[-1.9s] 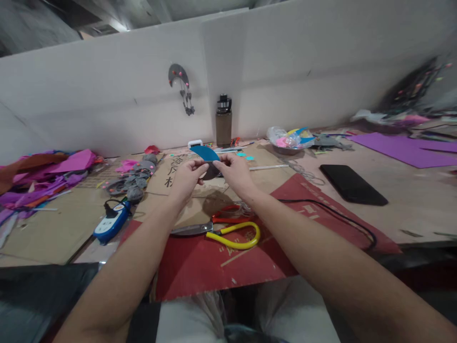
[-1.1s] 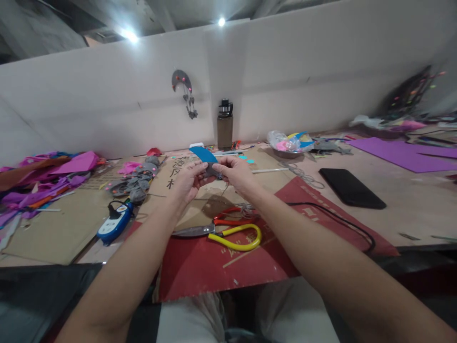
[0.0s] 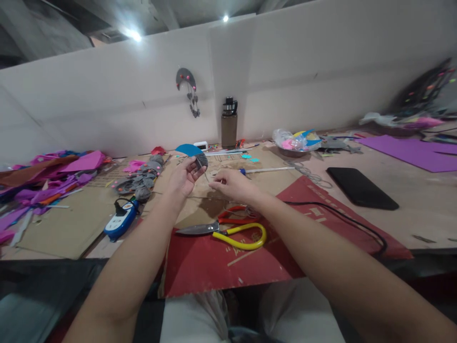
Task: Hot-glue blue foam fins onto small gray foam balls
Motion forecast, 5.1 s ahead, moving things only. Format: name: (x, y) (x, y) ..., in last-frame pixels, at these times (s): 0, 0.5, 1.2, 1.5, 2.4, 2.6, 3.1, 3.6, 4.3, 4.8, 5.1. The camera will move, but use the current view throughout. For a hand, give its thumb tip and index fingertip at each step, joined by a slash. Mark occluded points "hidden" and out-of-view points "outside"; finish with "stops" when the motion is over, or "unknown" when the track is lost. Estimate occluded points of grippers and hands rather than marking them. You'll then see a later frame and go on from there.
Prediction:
blue foam crescent wrapped in gray yarn: (196, 156) (194, 153) (194, 154) (195, 153) (191, 153) (190, 152) (190, 152) (189, 151) (205, 154) (210, 157) (210, 157)
blue hot glue gun: (239, 172) (233, 175) (223, 151) (222, 155) (223, 152) (224, 151) (224, 150) (230, 153) (226, 174) stops
left hand: (195, 158)/(192, 158) (194, 156)/(190, 159) (197, 157)/(193, 160) (198, 157)/(195, 161) (195, 156)/(194, 159) (193, 155)/(192, 159) (193, 155)/(189, 158) (190, 154)/(188, 158) (205, 159)/(204, 159) (210, 160)/(208, 162) (210, 160)/(206, 163)
right hand: (210, 180)/(217, 188) (236, 184)/(240, 184) (221, 166)/(220, 154) (219, 169)/(218, 159) (221, 166)/(219, 153) (223, 165)/(219, 149) (223, 164)/(220, 151) (227, 167)/(227, 162) (206, 170)/(215, 165) (222, 158)/(224, 161) (223, 159)/(225, 162)

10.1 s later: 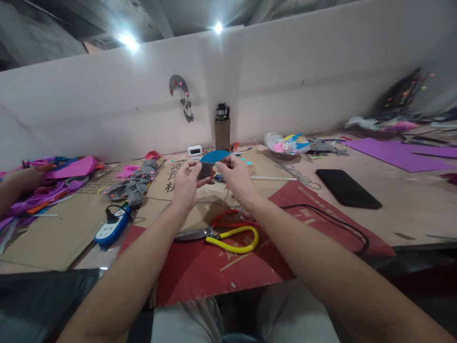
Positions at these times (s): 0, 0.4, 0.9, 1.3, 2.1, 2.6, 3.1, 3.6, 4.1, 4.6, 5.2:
blue foam crescent wrapped in gray yarn: (211, 161) (212, 161) (180, 155) (185, 157) (209, 161) (209, 161) (211, 164) stops
gray yarn: (241, 212) (241, 213) (194, 191) (202, 184) (234, 209) (236, 210) (238, 212) (237, 213) (242, 213) stops
left hand: (204, 163)/(201, 164) (206, 163)/(203, 164) (176, 158)/(176, 159) (180, 158)/(179, 160) (201, 162)/(199, 164) (201, 163)/(203, 164) (209, 167)/(205, 168) (211, 175)/(213, 175) (213, 174)/(213, 176) (214, 174)/(215, 176) (209, 170)/(208, 172)
right hand: (217, 162)/(219, 164) (216, 163)/(219, 165) (201, 190)/(199, 195) (206, 188)/(206, 190) (214, 163)/(216, 166) (215, 165)/(215, 169) (214, 167)/(213, 170) (211, 173)/(209, 174) (218, 165)/(219, 163) (219, 165)/(217, 167) (219, 165)/(219, 169)

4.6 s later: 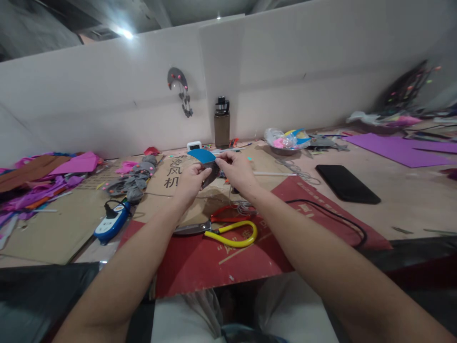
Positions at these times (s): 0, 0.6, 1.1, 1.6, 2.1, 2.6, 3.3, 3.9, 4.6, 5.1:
blue foam crescent wrapped in gray yarn: (206, 161) (208, 161) (205, 159) (193, 155) (188, 154) (189, 153) (185, 155) (184, 154) (184, 153) (193, 153)
blue hot glue gun: hidden hidden hidden hidden hidden hidden (215, 153) (215, 154) (224, 150) hidden
left hand: (213, 169)/(213, 171) (207, 165)/(207, 167) (202, 161)/(204, 161) (193, 158)/(193, 162) (188, 157)/(186, 159) (188, 156)/(187, 159) (189, 158)/(187, 164) (188, 157)/(188, 163) (184, 155)/(185, 159) (193, 158)/(194, 159)
right hand: (218, 160)/(215, 162) (218, 160)/(218, 165) (215, 157)/(216, 163) (214, 168)/(210, 171) (214, 169)/(219, 178) unknown

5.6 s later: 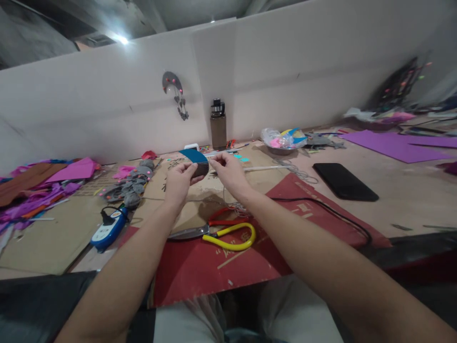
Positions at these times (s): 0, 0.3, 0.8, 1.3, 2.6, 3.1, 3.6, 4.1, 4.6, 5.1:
gray yarn: (239, 207) (239, 208) (240, 208) (239, 209) (237, 209) (235, 210) (232, 212) (238, 208) (238, 210) (210, 178)
left hand: (199, 163)/(198, 166) (199, 164)/(196, 167) (198, 163)/(196, 164) (200, 164)/(201, 164) (210, 170)/(202, 169) (210, 169)/(203, 167) (200, 165)/(195, 164) (200, 164)/(195, 164) (201, 164)/(198, 163) (189, 158)/(188, 160)
right hand: (211, 160)/(213, 164) (212, 160)/(213, 164) (211, 161)/(211, 163) (209, 162)/(215, 164) (209, 164)/(214, 167) (205, 165)/(206, 168) (204, 172)/(197, 170) (211, 162)/(211, 167) (212, 160)/(213, 164) (201, 177)/(203, 181)

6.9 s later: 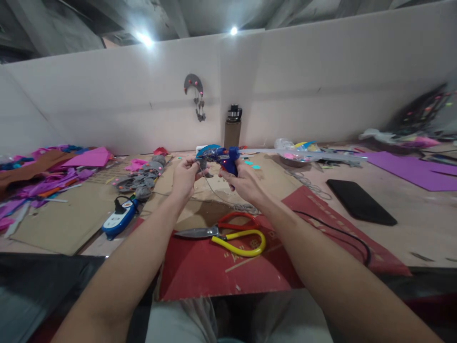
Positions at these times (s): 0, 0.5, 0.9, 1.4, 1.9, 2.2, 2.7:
blue hot glue gun: (228, 159) (229, 158) (230, 158) (231, 156) (232, 156) (236, 155) (237, 177)

